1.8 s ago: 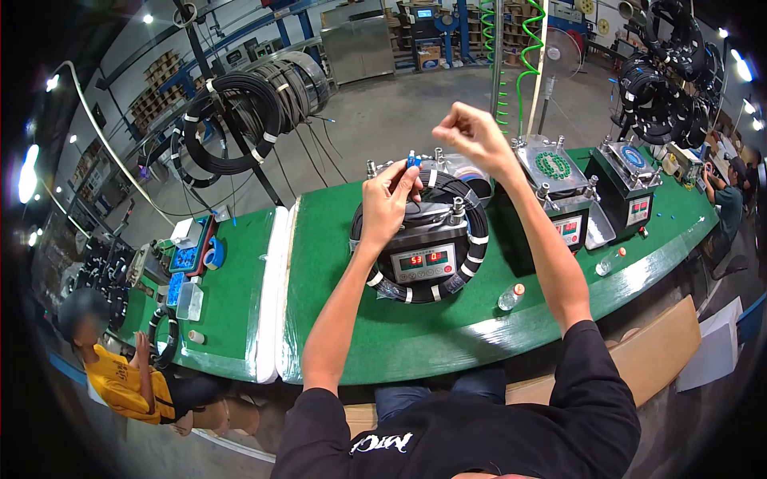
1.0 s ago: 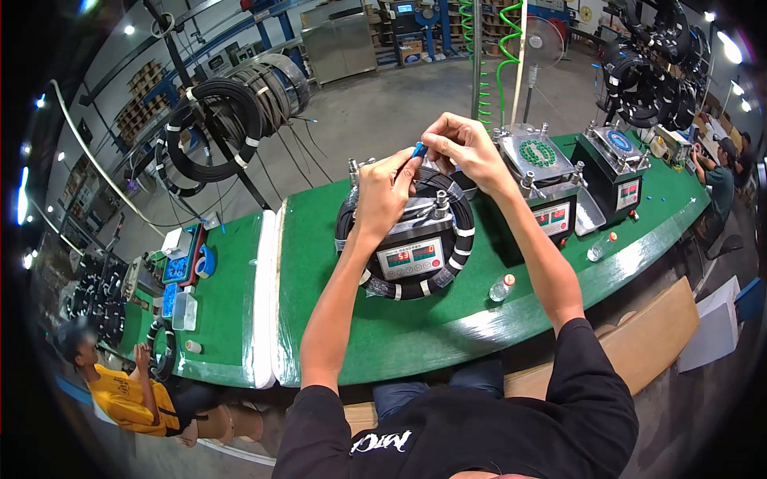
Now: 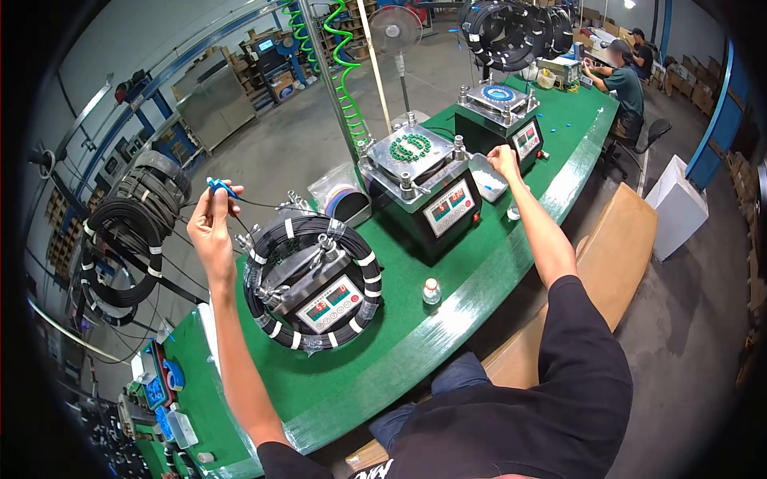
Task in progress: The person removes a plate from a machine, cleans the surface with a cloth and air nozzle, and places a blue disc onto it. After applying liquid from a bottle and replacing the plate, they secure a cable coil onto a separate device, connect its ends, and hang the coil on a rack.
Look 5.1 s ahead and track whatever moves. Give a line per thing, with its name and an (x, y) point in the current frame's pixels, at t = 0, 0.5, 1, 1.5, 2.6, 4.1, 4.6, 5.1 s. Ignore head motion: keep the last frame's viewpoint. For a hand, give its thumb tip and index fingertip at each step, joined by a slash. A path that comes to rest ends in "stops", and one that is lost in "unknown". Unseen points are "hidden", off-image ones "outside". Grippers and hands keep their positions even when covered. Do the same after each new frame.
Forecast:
black cable coil with blue connectors: (312, 283) (300, 287) (294, 290) (296, 287) (303, 279) (289, 280) (300, 280) (300, 280)
left hand: (221, 190)/(230, 181) (224, 175)/(231, 169) (190, 167)/(200, 162) (176, 176)/(183, 168) (232, 230)/(228, 226) (225, 213)/(221, 214) (265, 218)/(260, 215) (269, 224)/(267, 217)
right hand: (489, 157)/(489, 153) (411, 126)/(406, 116) (257, 174)/(259, 179) (255, 159)/(257, 164) (268, 210)/(263, 210) (265, 202)/(261, 182) (340, 237)/(342, 231) (340, 238)/(342, 231)

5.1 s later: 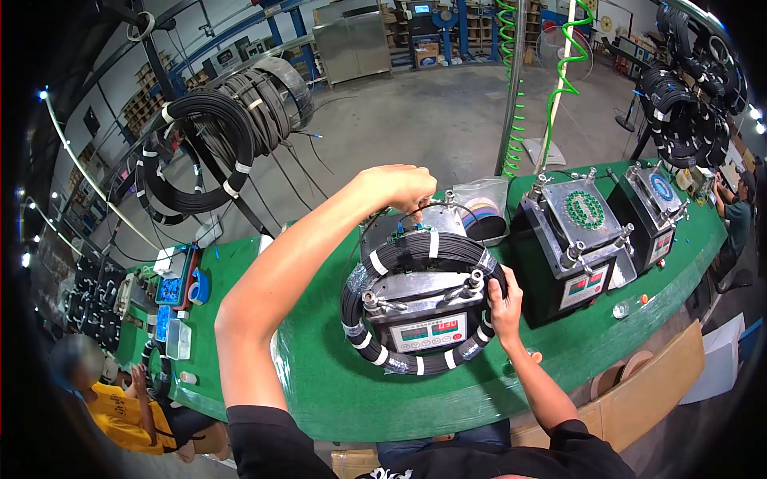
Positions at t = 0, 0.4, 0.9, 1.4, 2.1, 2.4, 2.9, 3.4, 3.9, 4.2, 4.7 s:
left hand: (415, 222)/(414, 210) (425, 224)/(412, 219) (350, 293)/(347, 275) (344, 274)/(354, 266) (338, 289)/(340, 276) (368, 336)/(349, 327) (380, 356)/(357, 344) (383, 358)/(353, 346) (376, 359)/(362, 347) (320, 293)/(330, 293) (388, 202)/(381, 202)
right hand: (490, 279)/(491, 269) (490, 279)/(490, 268) (491, 223)/(478, 224) (418, 206)/(434, 200) (455, 183)/(451, 178) (445, 176)/(454, 178) (451, 180)/(449, 177) (451, 184)/(447, 177) (451, 180)/(452, 170) (493, 218)/(477, 225) (504, 281)/(499, 292)

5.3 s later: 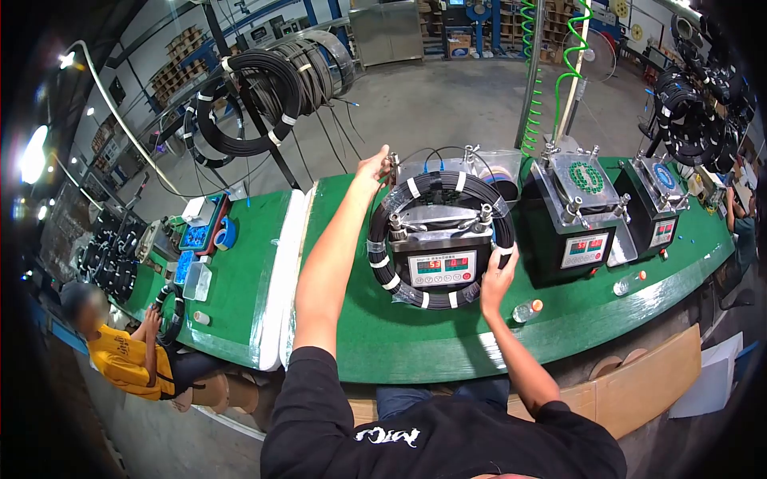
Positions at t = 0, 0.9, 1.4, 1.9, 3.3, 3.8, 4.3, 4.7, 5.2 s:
left hand: (385, 148)/(387, 155) (433, 245)/(418, 228) (382, 231)/(372, 222) (390, 243)/(382, 232) (404, 275)/(378, 265) unknown
right hand: (497, 251)/(511, 241) (504, 242)/(510, 237) (499, 195)/(497, 207) (500, 197)/(498, 208) (491, 250)/(516, 230) (470, 239)/(485, 230) (502, 227)/(510, 211) (504, 229)/(508, 218) (500, 224)/(502, 211)

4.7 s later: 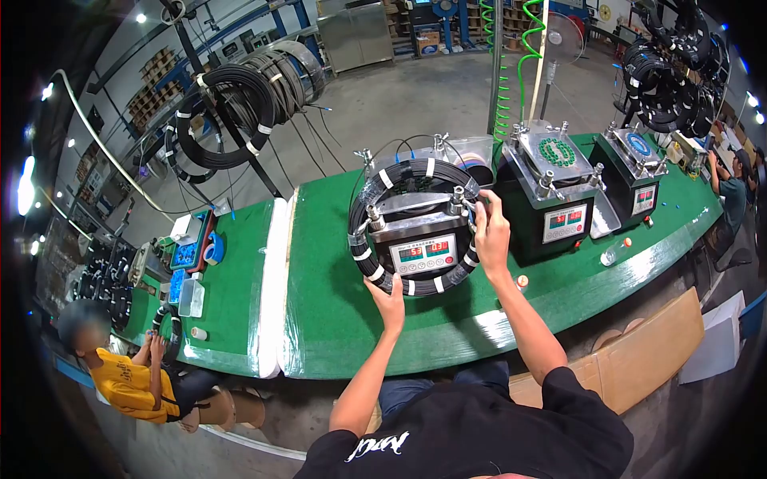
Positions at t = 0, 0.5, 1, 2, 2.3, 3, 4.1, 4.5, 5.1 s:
left hand: (398, 276)/(364, 269) (395, 275)/(362, 274) (395, 274)/(365, 264) (372, 258)/(343, 247) (364, 230)/(355, 230) (361, 146)/(361, 159) (353, 167)/(370, 174) (339, 185)/(353, 208) (353, 226)/(348, 222)
right hand: (478, 208)/(481, 197) (473, 203)/(473, 190) (470, 226)/(493, 199) (467, 230)/(486, 217) (474, 209)/(484, 209) (441, 132)/(437, 134) (446, 157)/(437, 154) (472, 173)/(474, 197) (481, 208)/(481, 200)

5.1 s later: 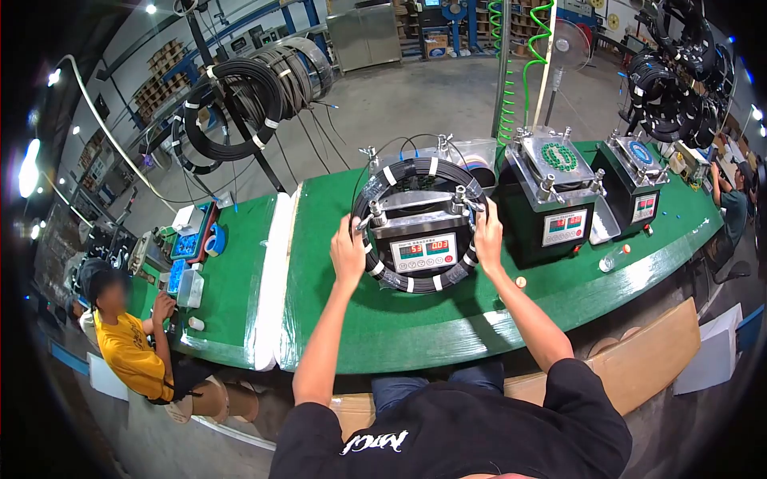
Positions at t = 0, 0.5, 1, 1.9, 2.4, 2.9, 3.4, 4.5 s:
metal plate with green ring: (558, 157) (558, 157) (558, 157) (558, 157) (558, 157) (560, 157) (553, 160) (543, 127)
left hand: (356, 221)/(351, 217) (364, 233)/(345, 227) (384, 261)/(370, 257) (346, 214)/(364, 231) (386, 155)/(388, 142) (542, 157)/(535, 146) (545, 169)/(537, 155) (543, 143)/(531, 146)
right hand: (482, 208)/(482, 200) (476, 225)/(489, 211) (462, 254)/(488, 239) (486, 195)/(477, 206) (521, 219)/(514, 217) (624, 189)/(617, 189) (578, 153)/(575, 157) (581, 131)/(578, 130)

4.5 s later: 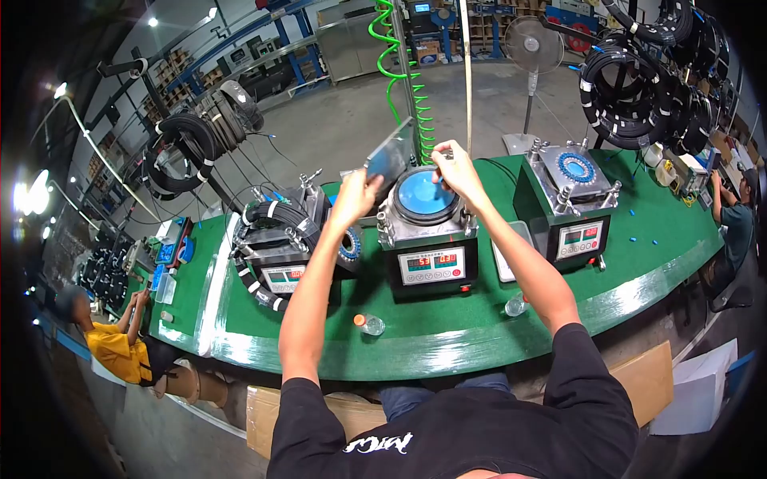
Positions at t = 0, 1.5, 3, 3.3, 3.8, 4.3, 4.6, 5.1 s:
metal plate with green ring: (389, 156) (372, 150) stops
blue polishing disc: (424, 193) (424, 193) (424, 193) (424, 193) (431, 191) (429, 184) (405, 162) (412, 169)
air nozzle on green coiled hose: hidden (419, 154) (438, 161) (429, 154) (487, 148) (489, 150) (463, 141) (447, 144)
left hand: (382, 176)/(372, 180) (380, 196)/(364, 165) (375, 194)/(357, 178) (375, 193)/(357, 178) (434, 211)/(423, 193) (439, 201)/(445, 188) (398, 171)/(406, 158) (396, 180)/(400, 152)
right hand: (435, 154)/(437, 153) (416, 170)/(414, 155) (428, 145)/(434, 151) (429, 137)/(428, 140) (481, 130)/(482, 139) (483, 133)/(485, 145) (457, 123)/(464, 131) (437, 135)/(449, 139)

